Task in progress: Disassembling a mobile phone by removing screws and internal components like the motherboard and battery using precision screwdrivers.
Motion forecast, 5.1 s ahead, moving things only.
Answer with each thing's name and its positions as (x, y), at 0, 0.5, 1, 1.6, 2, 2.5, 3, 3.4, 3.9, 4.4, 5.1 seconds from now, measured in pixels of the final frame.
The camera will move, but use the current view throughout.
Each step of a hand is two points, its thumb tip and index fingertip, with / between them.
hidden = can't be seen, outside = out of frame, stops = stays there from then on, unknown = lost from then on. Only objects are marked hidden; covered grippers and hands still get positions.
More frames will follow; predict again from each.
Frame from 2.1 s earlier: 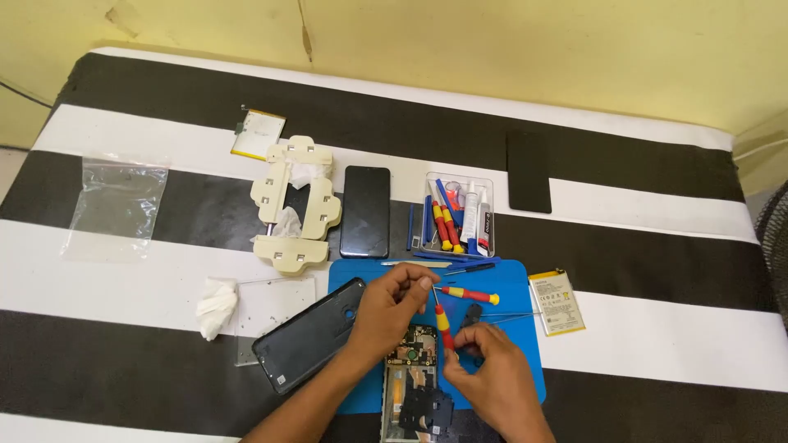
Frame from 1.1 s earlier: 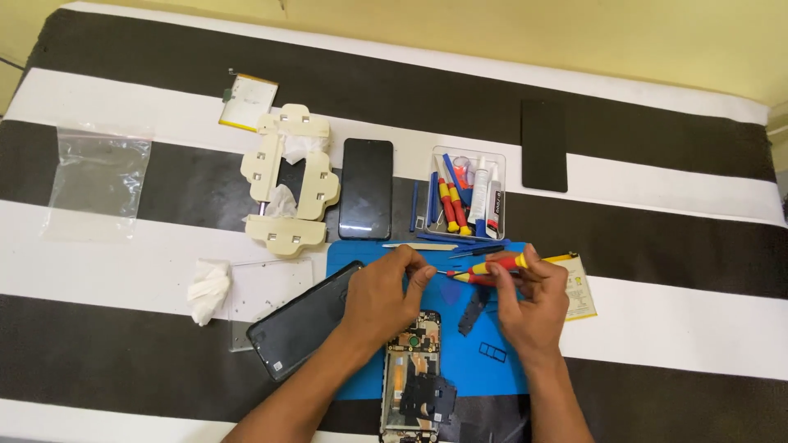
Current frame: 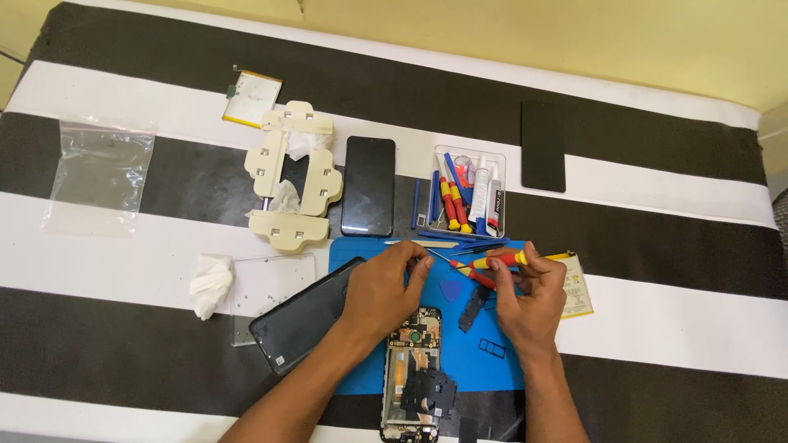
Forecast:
red and yellow precision screwdriver: (497, 261) (498, 260) (507, 262) (519, 266) (522, 266) (523, 266) (516, 274) (515, 268) (506, 277) (474, 296) (468, 296)
left hand: (429, 257)/(423, 259) (428, 257)/(424, 259) (430, 272)/(434, 259) (443, 277)/(444, 273) (441, 279)/(445, 271) (447, 280)/(448, 276) (445, 282)/(447, 277) (443, 276)/(447, 267) (420, 258)/(425, 247) (411, 360)/(417, 332) (422, 360)/(422, 323)
right hand: (499, 268)/(527, 250) (498, 265)/(526, 249) (513, 265)/(548, 246) (527, 267)/(565, 248) (531, 268)/(568, 249) (530, 268)/(567, 249) (518, 276)/(560, 259) (517, 274)/(557, 254) (506, 279)/(547, 258) (470, 307)/(498, 272) (466, 307)/(491, 272)

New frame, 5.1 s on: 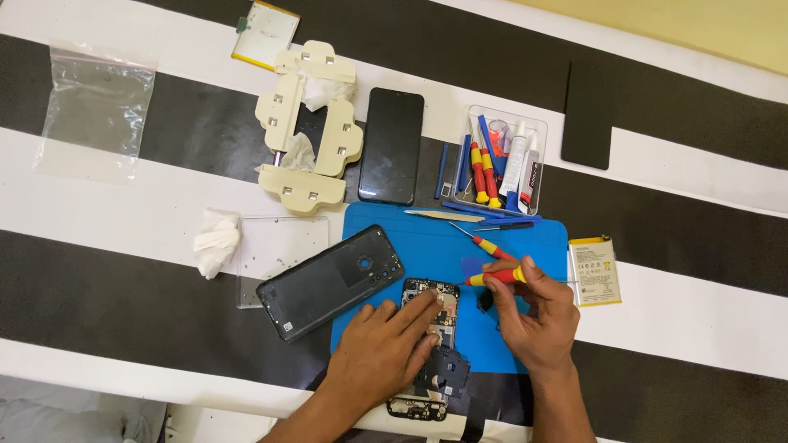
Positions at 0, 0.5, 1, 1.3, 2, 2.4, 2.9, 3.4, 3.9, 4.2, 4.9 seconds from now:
red and yellow precision screwdriver: (495, 277) (495, 280) (490, 283) (484, 287) (479, 280) (478, 279) (479, 284) (474, 285) (477, 286) (476, 283) (479, 279)
right hand: (490, 288)/(525, 254) (487, 290)/(519, 257) (484, 289)/(507, 274) (477, 292)/(488, 272) (462, 294)/(490, 272) (465, 298)/(487, 264) (476, 288)/(487, 276) (478, 289)/(478, 277) (465, 302)/(487, 281) (466, 293)/(485, 280) (468, 297)/(487, 273)

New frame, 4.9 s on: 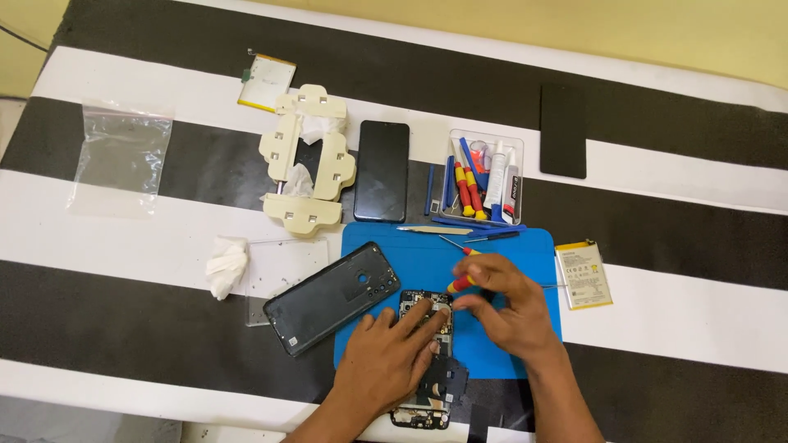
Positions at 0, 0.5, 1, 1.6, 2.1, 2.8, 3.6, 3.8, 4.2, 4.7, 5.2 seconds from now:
red and yellow precision screwdriver: (464, 283) (461, 286) (462, 286) (495, 278) (560, 312) (384, 253) (294, 236) (293, 237) (298, 236) (295, 236) (330, 239)
left hand: (435, 344)/(445, 310) (434, 344)/(447, 309) (433, 344)/(445, 311) (434, 348)/(444, 312) (427, 344)/(433, 314) (287, 339)/(290, 312) (273, 334)/(257, 301) (272, 334)/(258, 302) (271, 334)/(259, 302) (271, 334)/(259, 302) (278, 338)/(264, 311)
right hand: (456, 301)/(469, 276) (471, 285)/(462, 275) (470, 286)/(465, 276) (495, 286)/(504, 275) (555, 317)/(592, 303) (384, 264)/(395, 231) (289, 244)/(299, 211) (288, 244)/(299, 214) (294, 242)/(308, 211) (290, 244)/(300, 213) (330, 250)/(345, 215)

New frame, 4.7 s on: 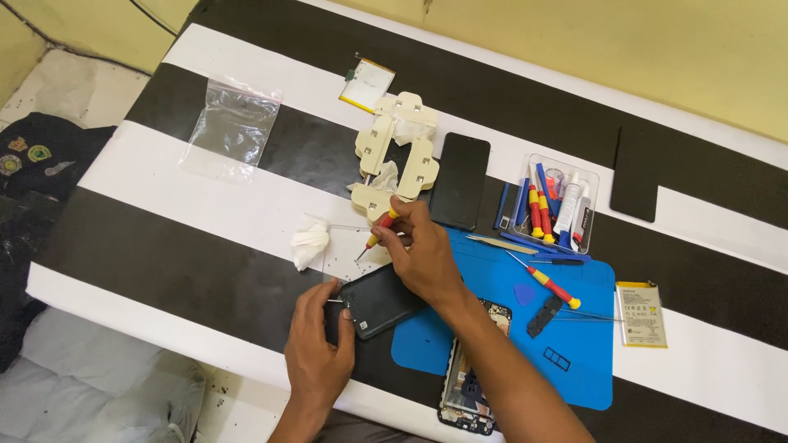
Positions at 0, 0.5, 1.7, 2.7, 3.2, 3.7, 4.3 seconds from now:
red and yellow precision screwdriver: (382, 225) (423, 233) (621, 391) (606, 389) (576, 404) (583, 387) (604, 323)
left hand: (343, 311)/(335, 280) (353, 316)/(344, 288) (503, 334)/(507, 344) (502, 332)/(512, 340) (503, 339)/(506, 343) (511, 348)/(511, 336) (471, 350)/(472, 330)
right hand: (377, 232)/(389, 205) (421, 243)/(440, 214) (609, 382)/(696, 382) (604, 379)/(602, 378) (597, 419)/(567, 385) (647, 402)/(584, 373) (597, 325)/(657, 324)

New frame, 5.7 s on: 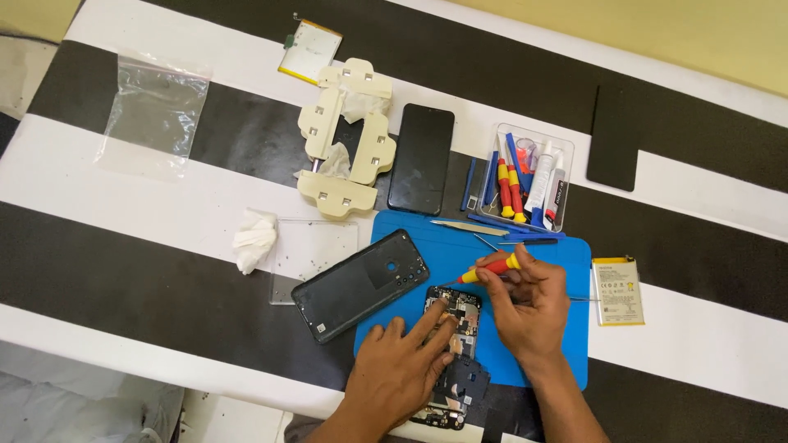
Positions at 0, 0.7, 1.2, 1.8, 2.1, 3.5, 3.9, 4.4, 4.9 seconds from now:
red and yellow precision screwdriver: (488, 269) (482, 275) (464, 280) (463, 281) (468, 281) (450, 292) (450, 287) (454, 287) (458, 278)
right hand: (483, 279)/(516, 252) (476, 283)/(503, 257) (460, 290)/(471, 262) (460, 288)/(474, 266) (462, 291)/(482, 268) (453, 293)/(449, 281) (459, 289)/(454, 275) (459, 289)/(464, 282) (455, 281)/(457, 270)

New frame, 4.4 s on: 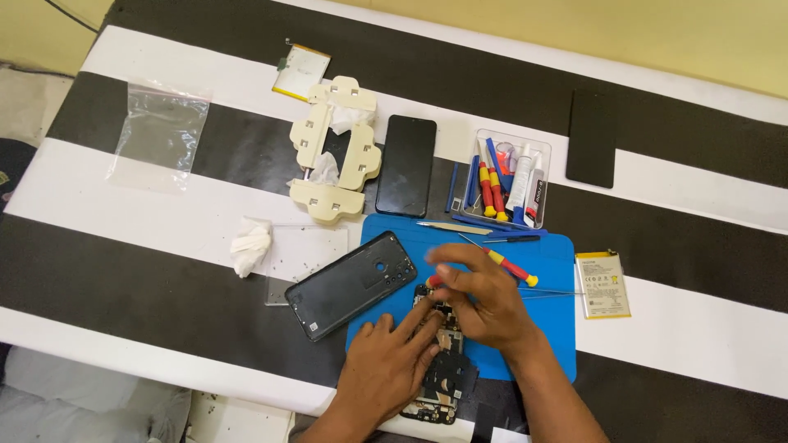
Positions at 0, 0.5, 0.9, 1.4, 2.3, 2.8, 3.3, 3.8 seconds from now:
red and yellow precision screwdriver: (435, 281) (440, 272) (436, 271) (437, 274) (427, 278) (433, 275) (587, 341) (561, 335)
left hand: (438, 344)/(440, 314) (437, 344)/(440, 314) (437, 345)/(441, 316) (439, 345)/(442, 314) (439, 345)/(441, 311) (437, 347)/(441, 315) (432, 347)/(435, 314) (433, 393)/(425, 353)
right hand: (441, 283)/(438, 272) (436, 276)/(436, 264) (431, 285)/(440, 260) (433, 275)/(436, 272) (436, 276)/(423, 264) (443, 276)/(432, 262) (587, 337)/(629, 322) (572, 339)/(613, 313)

